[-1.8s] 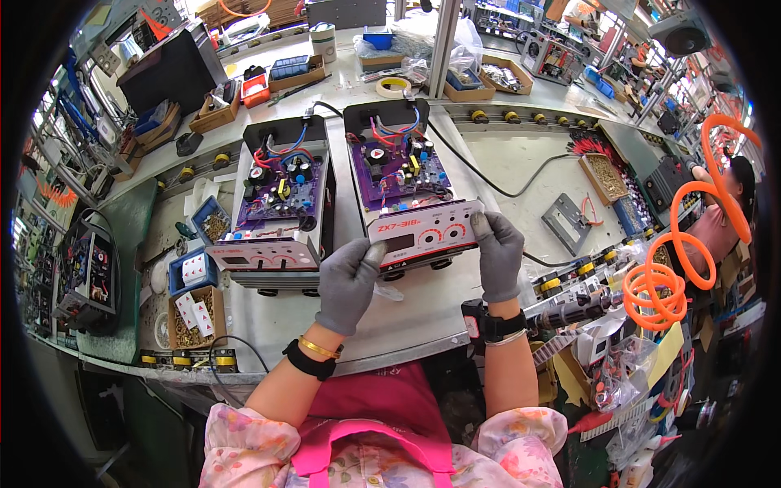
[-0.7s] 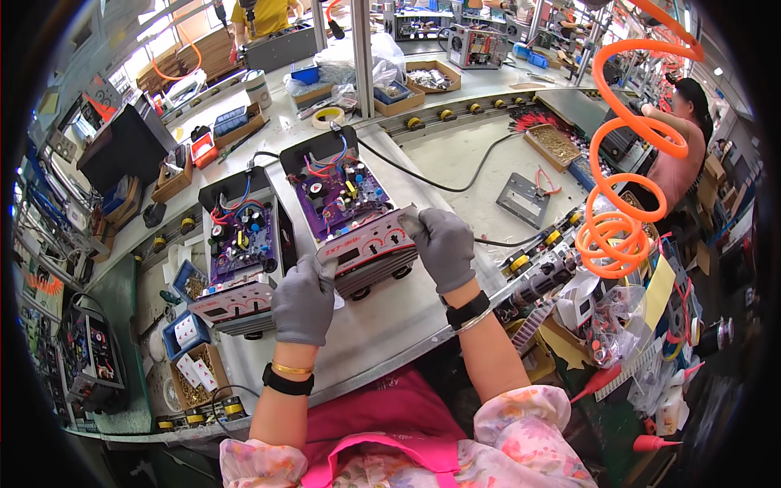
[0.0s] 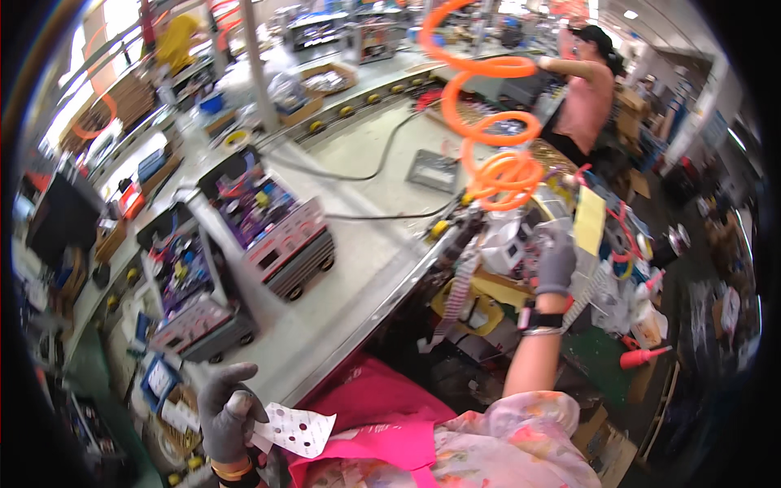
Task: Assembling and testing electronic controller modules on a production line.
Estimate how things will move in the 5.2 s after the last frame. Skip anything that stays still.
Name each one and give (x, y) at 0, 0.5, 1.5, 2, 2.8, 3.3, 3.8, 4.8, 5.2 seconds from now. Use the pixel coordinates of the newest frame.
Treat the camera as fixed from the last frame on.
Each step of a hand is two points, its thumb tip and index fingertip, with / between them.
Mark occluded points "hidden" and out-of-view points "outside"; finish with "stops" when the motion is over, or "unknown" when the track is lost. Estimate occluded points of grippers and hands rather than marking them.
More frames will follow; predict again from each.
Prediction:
white label backing sheet with holes: (297, 429) outside hidden hidden hidden hidden hidden hidden hidden
orange and black control knob: hidden hidden hidden hidden hidden hidden (328, 407) (333, 422) (358, 400)
left hand: (244, 394)/(247, 369) outside (232, 477)/(226, 467) (253, 470)/(245, 464) (230, 485)/(230, 487) (279, 406)/(311, 390) (314, 395)/(333, 389) (331, 398)/(346, 391) (355, 361)/(381, 370)
right hand: (547, 244)/(544, 233) (475, 252)/(466, 237) (333, 341)/(322, 333) (332, 341)/(322, 333) (464, 235)/(455, 224) (303, 436)/(290, 420) (432, 321)/(428, 312) (463, 310)/(467, 303) (380, 387)/(362, 371)

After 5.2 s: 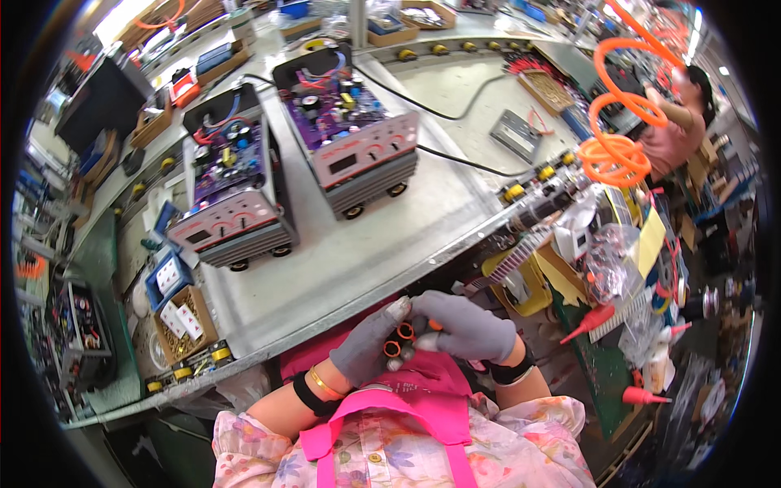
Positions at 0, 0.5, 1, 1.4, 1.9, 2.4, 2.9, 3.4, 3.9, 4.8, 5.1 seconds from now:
orange and black control knob: (433, 325) (390, 278) (426, 171) (405, 153) (401, 156) stops
orange and black control knob: hidden hidden (361, 298) (362, 298) (362, 297) (353, 278) (366, 222) (380, 166) (379, 166) (375, 162) (375, 162)
orange and black control knob: (405, 331) (388, 321) (372, 312) hidden hidden hidden (334, 305) (332, 310) (336, 310) hidden hidden
orange and black control knob: (392, 349) (372, 319) (356, 316) (347, 323) (348, 321) (337, 304) (332, 315) (330, 329) (333, 328) (298, 338) (291, 347)
left hand: (404, 305)/(425, 322) (374, 270)/(396, 284) (353, 276)/(374, 284) (352, 299)/(358, 287) (353, 293)/(362, 282) (342, 272)/(344, 264) (328, 272)/(337, 279) (320, 288)/(336, 296) (324, 289)/(341, 296) (253, 283)/(318, 283) (251, 297)/(310, 297)
right hand: (419, 340)/(406, 318) (377, 288)/(371, 238) (412, 174)/(414, 154) (399, 158)/(400, 139) (396, 158)/(397, 144) (370, 263)/(360, 220) (387, 192)/(381, 177) (379, 170)/(375, 148) (378, 169)/(378, 153) (316, 327)/(290, 303) (302, 322)/(287, 314)

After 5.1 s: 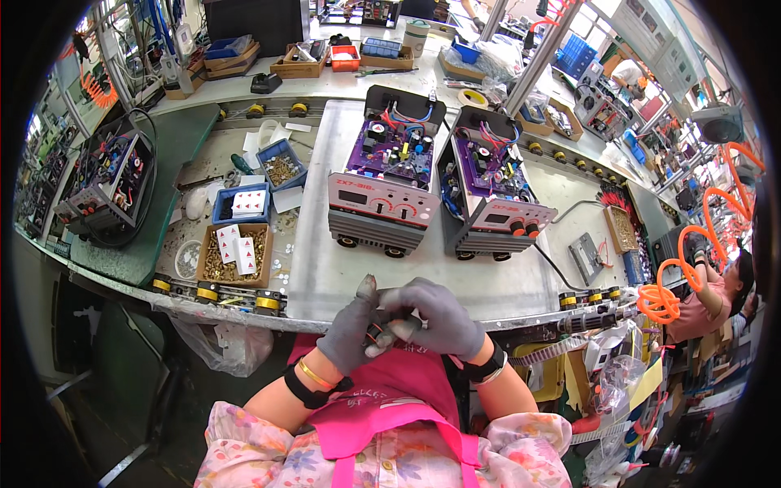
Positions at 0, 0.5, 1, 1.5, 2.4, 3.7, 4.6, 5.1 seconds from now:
orange and black control knob: hidden (434, 259) (442, 242) (435, 242) stops
orange and black control knob: (372, 334) (362, 267) (390, 301) (395, 292) (402, 292) (400, 289) (407, 297) (411, 242)
left hand: (368, 275)/(409, 302) (371, 239)/(373, 241) (400, 273)/(399, 270) (396, 274)/(400, 269) (406, 280)/(401, 268) (397, 268)/(405, 267) (391, 287)/(409, 288) (378, 266)/(399, 270)
right hand: (399, 319)/(392, 306) (427, 271)/(430, 253) (437, 246)/(439, 230) (429, 243)/(434, 228) (424, 244)/(430, 232) (424, 244)/(430, 229) (403, 306)/(406, 281) (405, 246)/(415, 228)

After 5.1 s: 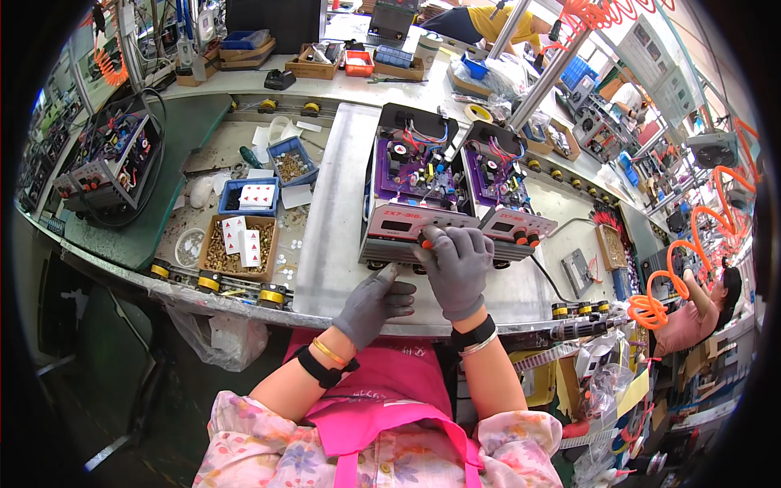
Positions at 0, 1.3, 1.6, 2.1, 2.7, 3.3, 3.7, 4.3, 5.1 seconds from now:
left hand: (389, 265)/(406, 272) (401, 284)/(412, 281) (410, 306)/(417, 296) (362, 193)/(373, 190) (228, 33)/(251, 29) (374, 266)/(381, 272) outside outside unknown
right hand: (418, 247)/(430, 230) (426, 247)/(455, 206) (448, 269)/(466, 248) (324, 320)/(309, 298) (152, 253)/(161, 229) (163, 347)/(197, 337) outside unknown

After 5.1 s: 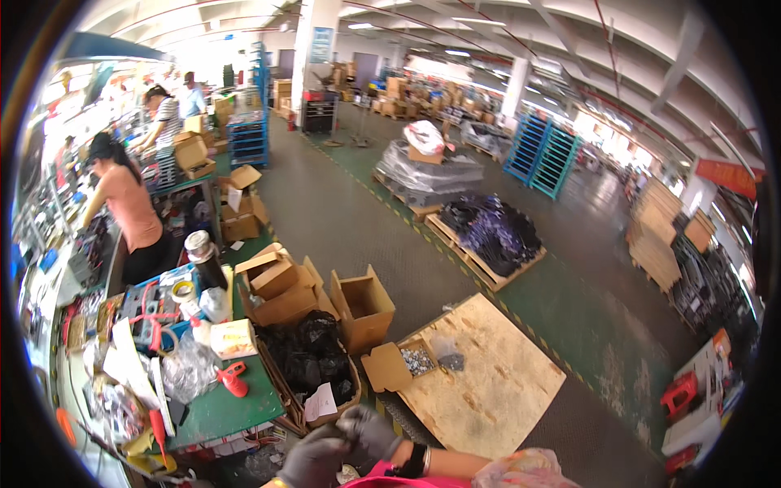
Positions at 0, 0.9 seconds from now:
left hand: (334, 453)/(344, 438) (416, 351)/(403, 345)
right hand: (339, 426)/(341, 422) (370, 313)/(368, 313)

